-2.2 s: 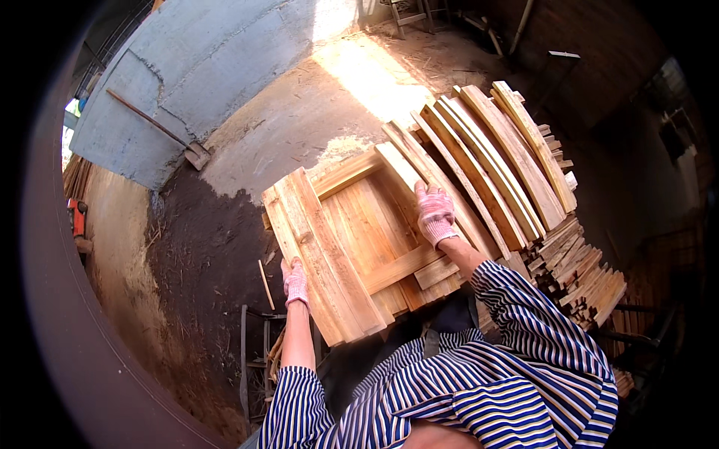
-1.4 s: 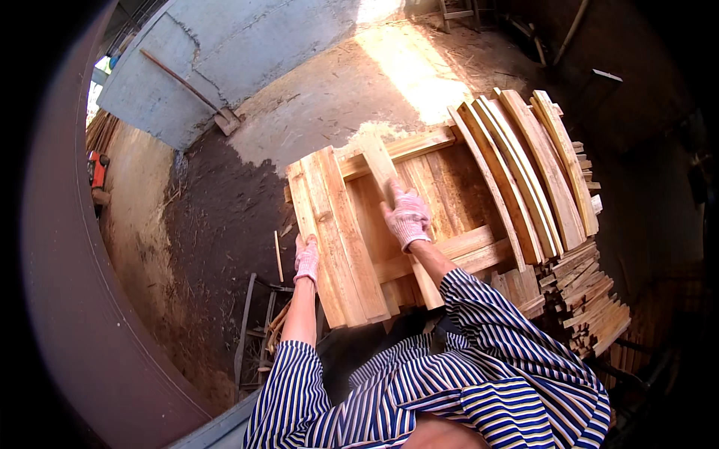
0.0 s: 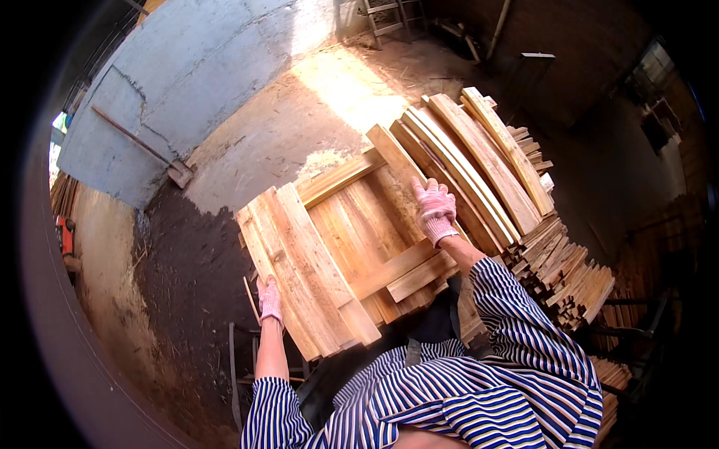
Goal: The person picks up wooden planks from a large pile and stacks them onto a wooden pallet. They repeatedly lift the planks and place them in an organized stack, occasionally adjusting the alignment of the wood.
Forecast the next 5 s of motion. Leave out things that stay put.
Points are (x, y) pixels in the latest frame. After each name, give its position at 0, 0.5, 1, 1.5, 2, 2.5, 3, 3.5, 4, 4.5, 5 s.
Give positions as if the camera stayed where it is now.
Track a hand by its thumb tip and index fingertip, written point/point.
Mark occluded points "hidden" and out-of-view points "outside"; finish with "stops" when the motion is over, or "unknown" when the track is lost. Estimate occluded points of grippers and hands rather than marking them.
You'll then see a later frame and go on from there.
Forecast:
yellowish wooden plank: (413, 191) (342, 248) stops
narrow brown wooden plank: (449, 189) (449, 189) (409, 211) (401, 216) (401, 216) (401, 216) hidden hidden hidden hidden hidden
light wooden plank: (465, 176) (465, 176) (465, 176) (459, 172) (441, 186) (389, 215) (357, 236) (368, 234) (360, 239) stops
wide knotted wooden plank: hidden hidden hidden hidden (458, 177) (458, 177) (458, 177) (458, 177) (458, 177) (399, 208) (366, 242)
left hand: (269, 276)/(262, 275) (261, 287)/(253, 286) (274, 272)/(265, 268) (269, 275)/(263, 273) (272, 273)/(263, 273) (271, 276)/(263, 273) (273, 258)/(269, 256) (284, 250)/(295, 245) (253, 239)/(270, 242) (263, 236)/(271, 248) (258, 237)/(265, 244)
right hand: (427, 203)/(417, 180) (363, 220)/(368, 190) (401, 223)/(404, 195) (455, 176)/(446, 157) (438, 185)/(441, 163) (383, 225)/(397, 189) (358, 235)/(378, 206) (376, 238)/(379, 232) (426, 198)/(429, 168) (399, 210)/(403, 194) (470, 173)/(464, 152)

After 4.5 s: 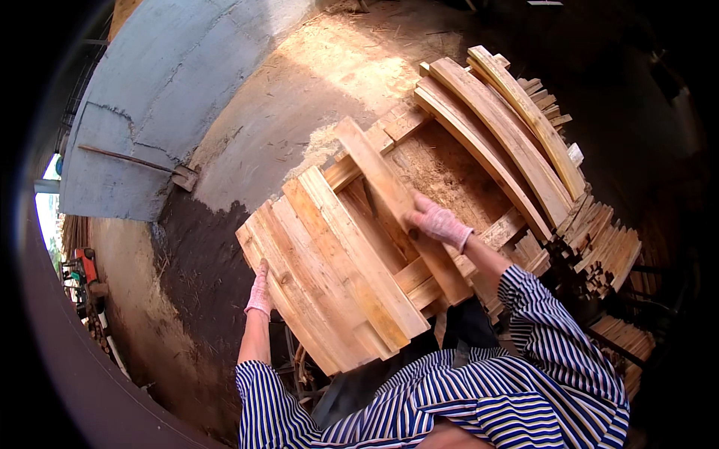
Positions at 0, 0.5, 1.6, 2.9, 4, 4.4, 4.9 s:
wide knotted wooden plank: (402, 210) (376, 245) stops
tan wooden plank: (485, 159) (481, 151) (396, 230) stops
thick golden wooden plank: hidden hidden (505, 129) (494, 123) (429, 202) stops
slim wooden plank: hidden hidden hidden hidden (495, 101) (479, 131) (449, 180)
left hand: (263, 261)/(275, 266) (259, 262)/(269, 263) (258, 264)/(266, 268) (398, 190)/(357, 166) (392, 189)/(357, 166) (388, 192)/(353, 170) unknown
right hand: (401, 217)/(405, 190) (480, 153)/(469, 128) (438, 168)/(438, 136) (499, 129)/(486, 101) (513, 110)/(510, 85) (470, 135)/(465, 108) (502, 121)/(493, 101)

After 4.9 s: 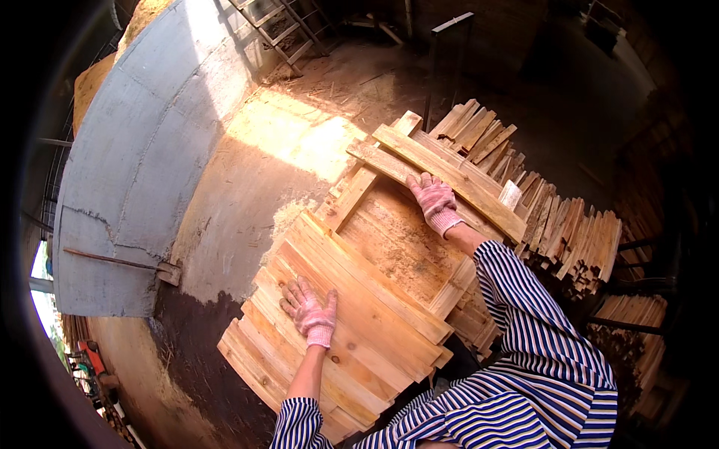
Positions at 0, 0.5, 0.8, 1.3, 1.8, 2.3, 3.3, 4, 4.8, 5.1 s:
rough yellow-edged wooden plank: (452, 182) (447, 185) (444, 183) (384, 264) (384, 264) (384, 264) hidden hidden hidden hidden
plain wooden slat: (421, 189) (422, 192) (422, 194) (449, 186) (397, 246) (425, 255) hidden hidden hidden hidden
right hand: (424, 193)/(411, 174) (442, 197)/(433, 175) (437, 203)/(428, 178) (434, 190)/(430, 163) (375, 258)/(379, 235) (498, 300)/(511, 281) (542, 263)/(548, 263) (539, 245)/(550, 245) (538, 253)/(540, 250) (536, 246)/(537, 243)

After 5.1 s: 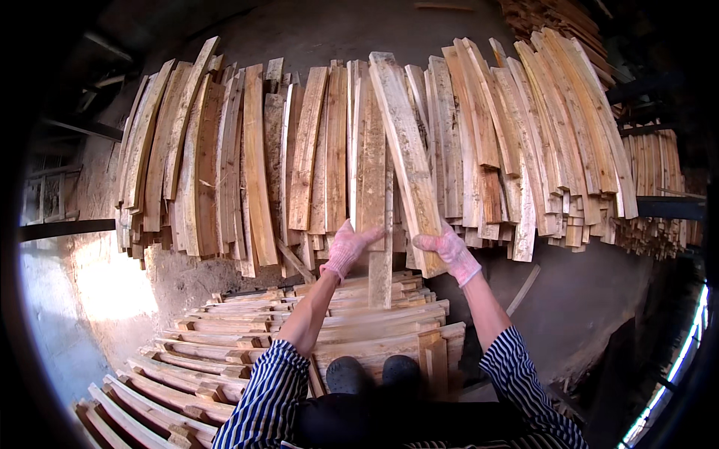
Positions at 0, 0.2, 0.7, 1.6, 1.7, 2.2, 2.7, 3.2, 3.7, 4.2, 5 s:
bunch of wide wooden planks: (407, 163) (368, 170) (388, 173) (401, 194) (404, 192) (403, 196) (320, 161) (334, 160) (346, 213) (379, 271) hidden
thin pale wooden slat: hidden hidden hidden (372, 205) (374, 203) (361, 226) (361, 226) (361, 226) hidden hidden hidden
left hand: (370, 225)/(363, 224) (360, 245)/(336, 241) (398, 255)/(368, 234) (373, 258)/(354, 245) (376, 253)/(360, 242) (402, 232)/(385, 229) (288, 226)/(308, 234) (326, 201)/(332, 205) (345, 236)/(350, 233) (376, 314)/(344, 273) unknown
right hand: (418, 235)/(416, 213) (381, 231)/(380, 215) (417, 232)/(408, 221) (400, 257)/(437, 227) (402, 258)/(438, 228) (407, 270)/(423, 232) (328, 213)/(365, 188) (364, 207)/(368, 198) (374, 234)/(373, 225) (415, 229)/(397, 218) unknown

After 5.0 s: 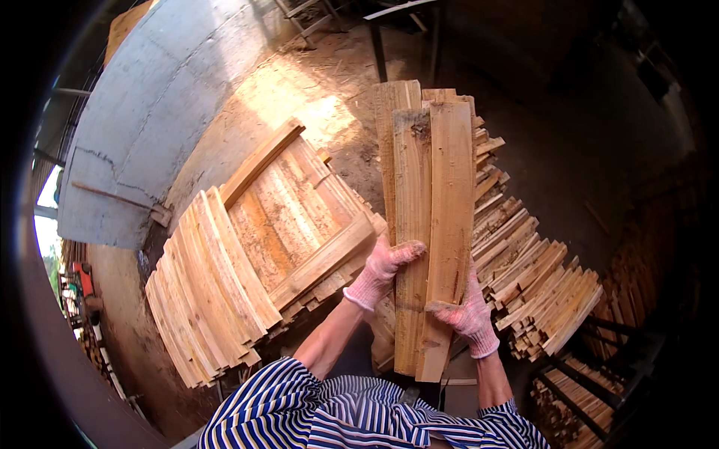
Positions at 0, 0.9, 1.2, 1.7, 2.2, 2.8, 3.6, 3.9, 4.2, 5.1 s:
bunch of wide wooden planks: (427, 230) (220, 178) (305, 201) (291, 190) (299, 185) (298, 184) (243, 247) (251, 244) (261, 200) (299, 216)
left hand: (420, 246)/(417, 224) (205, 190)/(217, 180) (193, 217)/(211, 215) (191, 258)/(206, 255) (192, 256)/(208, 253) (184, 258)/(208, 254) (214, 232)/(236, 228) (220, 231)/(243, 233) (254, 227)/(238, 212) (365, 271)/(358, 241)
right hand: (429, 306)/(456, 246) (220, 190)/(242, 156) (285, 176)/(297, 175) (259, 230)/(254, 202) (293, 203)/(291, 167) (289, 206)/(292, 176) (248, 249)/(253, 218) (251, 242)/(258, 212) (260, 218)/(277, 176) (414, 278)/(433, 264)

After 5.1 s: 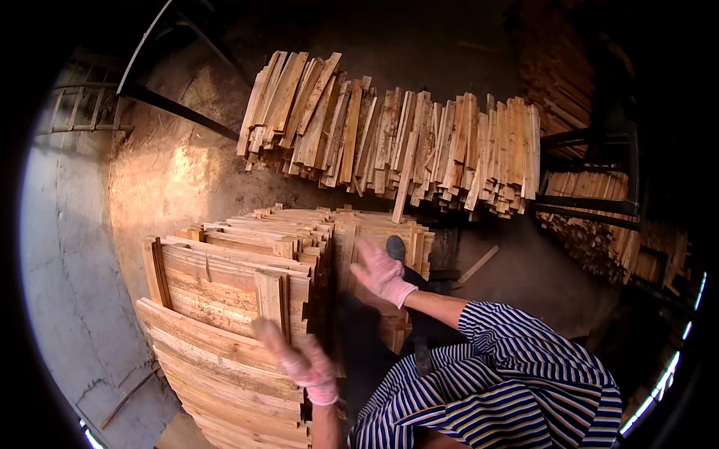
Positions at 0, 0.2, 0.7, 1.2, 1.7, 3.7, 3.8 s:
long orange-brown plank: (351, 131) (351, 131) (344, 132) (343, 133) (372, 142) hidden hidden
thin pale wooden slat: (406, 177) (406, 177) (402, 173) (434, 146) (430, 154) hidden hidden
left hand: (302, 337)/(269, 325) (391, 249)/(372, 235) (345, 177)/(342, 184) (346, 176)/(340, 178) (389, 187)/(378, 182) (367, 175)/(362, 181) (363, 171)/(358, 176)
right hand: (352, 271)/(356, 242) (397, 233)/(407, 218) (395, 200)/(404, 201) (416, 176)/(427, 173) (372, 156)/(371, 155) (374, 167)/(369, 168) (368, 169)/(365, 167)

